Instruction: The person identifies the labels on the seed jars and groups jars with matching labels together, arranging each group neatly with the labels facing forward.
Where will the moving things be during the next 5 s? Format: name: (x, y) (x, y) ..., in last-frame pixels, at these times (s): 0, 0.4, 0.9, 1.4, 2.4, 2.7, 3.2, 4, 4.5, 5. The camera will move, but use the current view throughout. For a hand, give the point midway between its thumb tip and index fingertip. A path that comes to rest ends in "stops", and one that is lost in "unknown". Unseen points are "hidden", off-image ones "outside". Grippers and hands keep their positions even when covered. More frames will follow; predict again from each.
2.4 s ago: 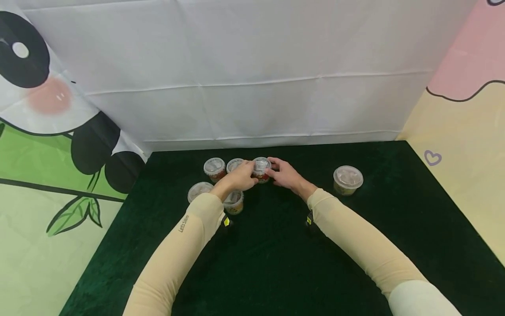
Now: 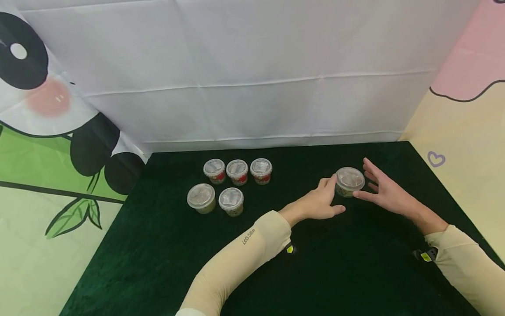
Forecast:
wide seed jar with yellow label: (350, 182) (350, 182) (349, 181) (349, 182) (340, 178) (327, 173) (296, 171) (273, 179) stops
left hand: (332, 188) (334, 185) (336, 182) (333, 180) (325, 175) (312, 170) (280, 165) (257, 172) (258, 173) (260, 174)
right hand: (352, 175) (351, 178) (352, 179) (350, 179) (340, 173) (327, 165) (302, 163) (279, 173) stops

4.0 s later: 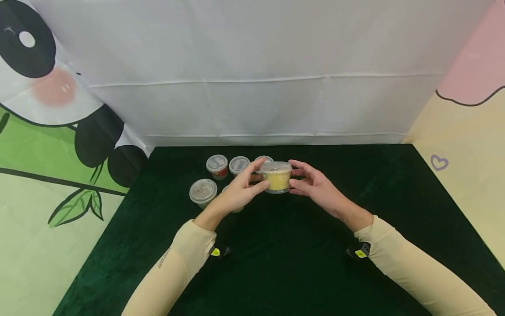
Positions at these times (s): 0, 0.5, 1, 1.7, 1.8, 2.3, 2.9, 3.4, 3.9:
wide seed jar with yellow label: (276, 176) (276, 177) (278, 177) (281, 175) (281, 174) (280, 174) (276, 173) (272, 181) (265, 191)
left hand: (260, 169) (261, 171) (263, 172) (264, 167) (265, 167) (264, 166) (260, 168) (259, 179) (252, 194)
right hand: (282, 170) (281, 170) (280, 171) (282, 165) (283, 165) (281, 165) (277, 165) (273, 173) (265, 185)

